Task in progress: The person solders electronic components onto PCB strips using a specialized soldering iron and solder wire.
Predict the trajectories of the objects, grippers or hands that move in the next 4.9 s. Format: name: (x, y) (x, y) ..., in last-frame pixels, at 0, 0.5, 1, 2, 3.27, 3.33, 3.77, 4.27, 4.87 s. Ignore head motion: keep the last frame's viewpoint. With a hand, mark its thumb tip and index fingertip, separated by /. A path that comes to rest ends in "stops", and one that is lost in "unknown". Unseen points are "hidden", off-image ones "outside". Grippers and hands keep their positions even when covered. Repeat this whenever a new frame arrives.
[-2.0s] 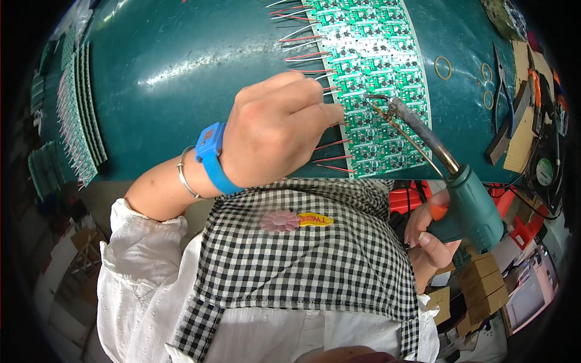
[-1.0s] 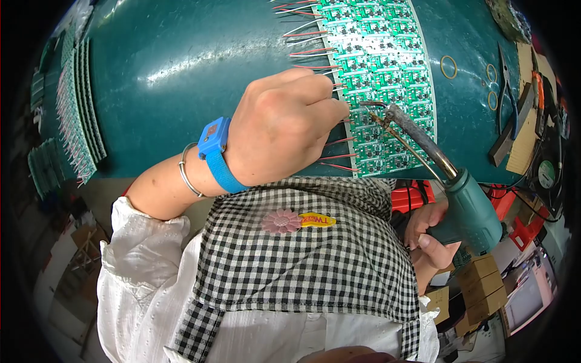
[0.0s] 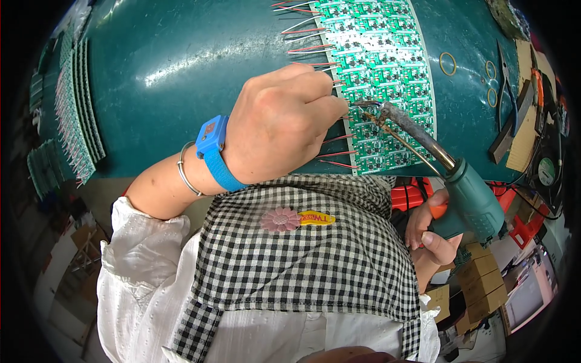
green soldering gun: (470, 198) (473, 202) (467, 213) (463, 206) (471, 207) (471, 207) (474, 211) (468, 222) (460, 217)
left hand: (321, 112)/(343, 106) (315, 113)/(339, 106) (322, 129)/(348, 123) (324, 129)/(346, 126) (327, 137)/(342, 125) (326, 133)/(343, 125) (322, 123)/(344, 124) (322, 143)/(342, 140) (325, 140)/(350, 139)
right hand: (428, 236)/(434, 193) (433, 236)/(438, 194) (427, 246)/(435, 207) (426, 239)/(429, 212) (432, 245)/(435, 201) (433, 245)/(436, 201) (434, 247)/(440, 202) (428, 256)/(436, 216) (420, 250)/(430, 219)

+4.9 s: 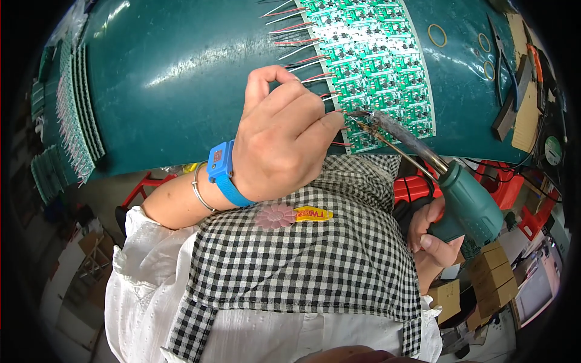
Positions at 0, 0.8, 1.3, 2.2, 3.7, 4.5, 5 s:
green soldering gun: (468, 200) (470, 200) (471, 200) (553, 188) (462, 220) (457, 216) (473, 217)
left hand: (316, 122)/(340, 117) (324, 130)/(334, 120) (324, 127)/(337, 122) (323, 118)/(341, 117) (323, 132)/(337, 132) stops
right hand: (427, 238)/(435, 204) (426, 240)/(435, 200) (429, 238)/(435, 197) (527, 202)/(541, 154) (421, 251)/(426, 214) (414, 241)/(426, 221) (428, 248)/(440, 199)

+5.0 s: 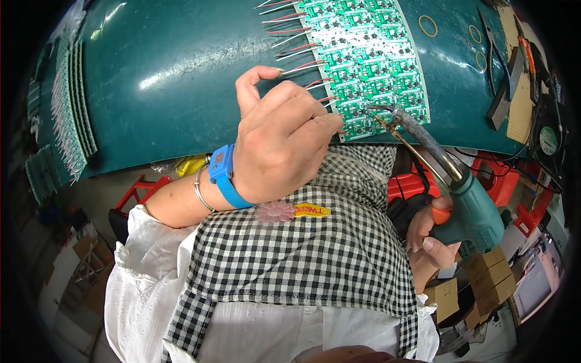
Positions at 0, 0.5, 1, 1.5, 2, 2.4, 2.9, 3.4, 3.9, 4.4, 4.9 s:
green soldering gun: (474, 209) (482, 199) (486, 194) (491, 189) (491, 189) (490, 176) (489, 171) (479, 187) (459, 209) (457, 207) (457, 203)
short white wire: hidden hidden hidden hidden hidden hidden hidden (231, 5) (350, 135) stops
left hand: (321, 125)/(336, 125) (317, 131)/(330, 128) (278, 58)/(315, 45) (274, 64)/(310, 53) (226, 46)/(231, 48) outside outside (224, 12)/(219, 1) (333, 131)/(343, 134) (331, 133)/(343, 137) (336, 132)/(349, 134)
right hand: (430, 242)/(439, 193) (438, 236)/(445, 188) (441, 228)/(451, 177) (446, 224)/(456, 172) (449, 223)/(461, 171) (451, 211)/(461, 160) (447, 208)/(456, 156) (438, 223)/(448, 168) (424, 241)/(429, 200) stops

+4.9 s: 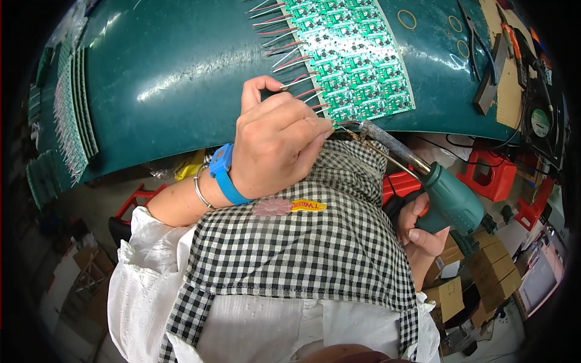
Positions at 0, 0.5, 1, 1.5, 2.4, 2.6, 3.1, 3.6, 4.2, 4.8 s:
green soldering gun: (450, 198) (453, 198) (451, 199) (459, 196) (476, 194) (477, 195) (484, 194) (494, 85) (493, 106) hidden
green PCB panel with wires: (347, 40) (347, 40) (347, 40) (347, 40) (347, 40) (347, 40) (347, 40) (339, 22) (350, 54) (335, 45)
short white wire: (333, 128) (334, 127) (333, 128) (324, 127) (308, 126) (308, 126) (308, 126) (308, 126) hidden hidden
left hand: (317, 128)/(329, 128) (317, 129)/(329, 129) (318, 130)/(329, 129) (317, 130)/(328, 130) (270, 131)/(279, 133) (274, 125)/(276, 119) (277, 83)/(272, 78) outside outside outside
right hand: (414, 236)/(418, 196) (416, 233)/(420, 196) (414, 228)/(421, 201) (421, 233)/(425, 186) (433, 230)/(444, 177) (435, 228)/(447, 174) (440, 221)/(456, 171) (438, 97)/(459, 60) (448, 124)/(461, 85) (508, 39)/(506, 29)

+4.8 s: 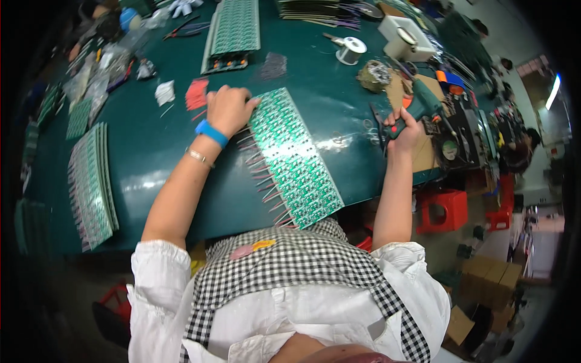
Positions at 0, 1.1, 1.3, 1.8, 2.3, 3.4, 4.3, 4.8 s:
green soldering gun: (425, 100) (399, 101) (399, 103) (400, 105) (405, 105) (373, 69) (334, 78) (345, 76)
bunch of short black wires: hidden hidden hidden (277, 69) (237, 72) (237, 121) (294, 116) (291, 117)
left hand: (258, 102)/(248, 101) (275, 73)/(270, 69) (275, 72)/(271, 72) (277, 70)/(275, 67) (238, 78)/(241, 75) (233, 127)/(234, 124) (292, 121)/(299, 122) (292, 119)/(297, 125)
right hand: (404, 108)/(403, 100) (377, 113)/(387, 96) (375, 117)/(385, 99) (375, 114)/(384, 98) (379, 122)/(386, 102) (354, 105)/(349, 79) (305, 111)/(313, 84) (311, 116)/(319, 81)

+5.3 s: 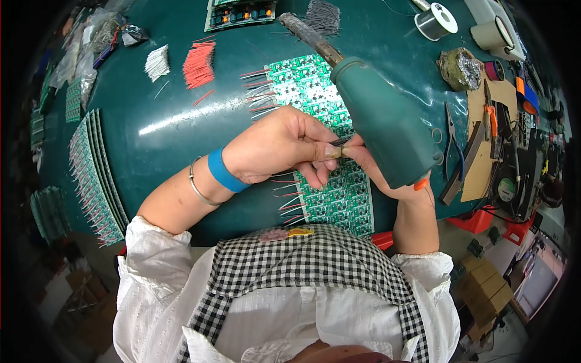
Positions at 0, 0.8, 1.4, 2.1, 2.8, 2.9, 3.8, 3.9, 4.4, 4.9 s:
green soldering gun: (381, 113) (414, 93) (407, 92) (410, 96) (425, 100) (451, 101) (415, 112) (414, 111) (424, 106) (427, 103)
bunch of short black wires: (341, 141) (335, 122) (337, 129) (338, 128) (332, 120) (300, 85) (289, 68) stops
left hand: (339, 149)/(340, 158) (336, 128)/(344, 134) (342, 135)/(347, 145) (337, 133)/(344, 135) (324, 120)/(326, 111) (295, 89)/(298, 78) (286, 69)/(290, 62) (287, 69)/(291, 61) (283, 69)/(289, 66) (285, 66)/(288, 58)
right hand: (351, 157)/(360, 113) (365, 133)/(379, 86) (348, 131)/(369, 89) (351, 134)/(373, 89) (366, 132)/(387, 91) (402, 129)/(409, 92) (383, 148)/(389, 121) (382, 150)/(387, 123) (395, 146)/(393, 115) (396, 143)/(394, 112)

